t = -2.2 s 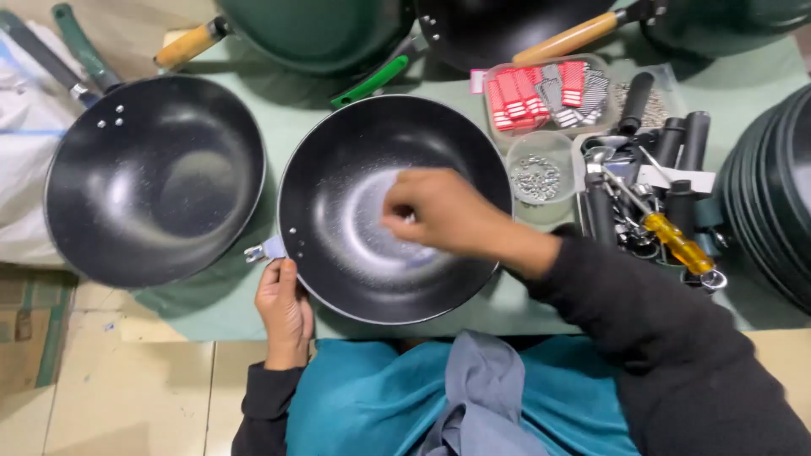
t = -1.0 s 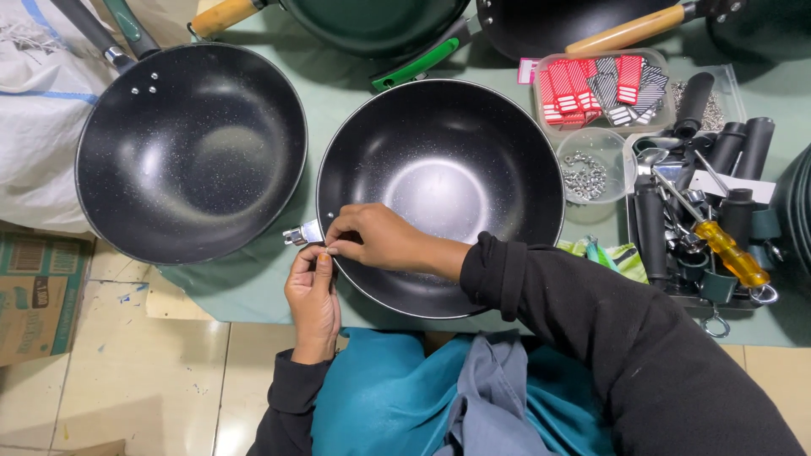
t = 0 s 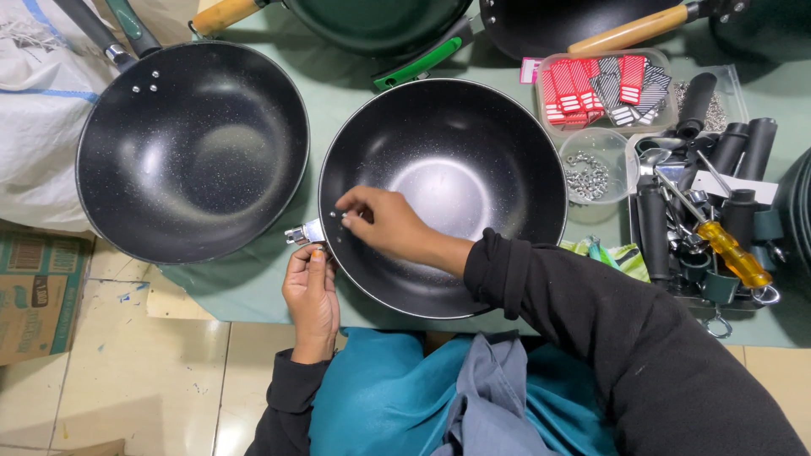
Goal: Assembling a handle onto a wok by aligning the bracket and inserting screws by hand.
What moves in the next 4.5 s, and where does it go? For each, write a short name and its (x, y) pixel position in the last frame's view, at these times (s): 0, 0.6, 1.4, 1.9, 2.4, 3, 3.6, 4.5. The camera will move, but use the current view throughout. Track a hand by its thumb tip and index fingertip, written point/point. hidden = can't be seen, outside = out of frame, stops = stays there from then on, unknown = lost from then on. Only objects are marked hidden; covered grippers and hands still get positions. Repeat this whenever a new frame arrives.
left hand: (317, 254)/(319, 250) (323, 243)/(318, 241) (332, 231)/(325, 233) (333, 235)/(325, 235) (333, 235)/(326, 231) (338, 235)/(327, 225) (339, 236)/(331, 231) (342, 239)/(332, 230)
right hand: (347, 219)/(341, 210) (347, 229)/(346, 224) (340, 228)/(345, 227) (345, 225)/(345, 224) (345, 224)/(345, 223) (340, 283)/(345, 227) stops

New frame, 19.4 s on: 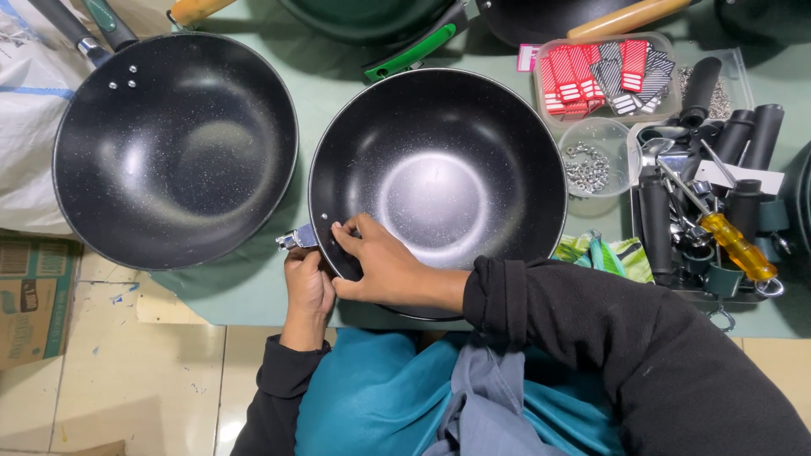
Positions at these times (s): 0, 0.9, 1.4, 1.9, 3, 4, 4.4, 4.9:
green wok with black speckled interior: (437, 195) (437, 195) (438, 196) (435, 194) (472, 161) (528, 184) stops
metal handle bracket with blue film: (297, 238) (296, 238) (296, 238) (296, 238) (363, 153) (653, 129) stops
left hand: (333, 244)/(326, 234) (338, 239)/(331, 238) (334, 236)/(330, 231) (337, 236)/(327, 227) (375, 172)/(367, 184) (617, 129)/(610, 129) (616, 119)/(617, 118) (626, 121)/(623, 121)
right hand: (335, 283)/(335, 226) (335, 283)/(335, 226) (336, 283)/(334, 226) (350, 287)/(338, 229) (428, 257)/(392, 187) (624, 159)/(609, 144) (621, 163)/(607, 150) (615, 164)/(599, 147)

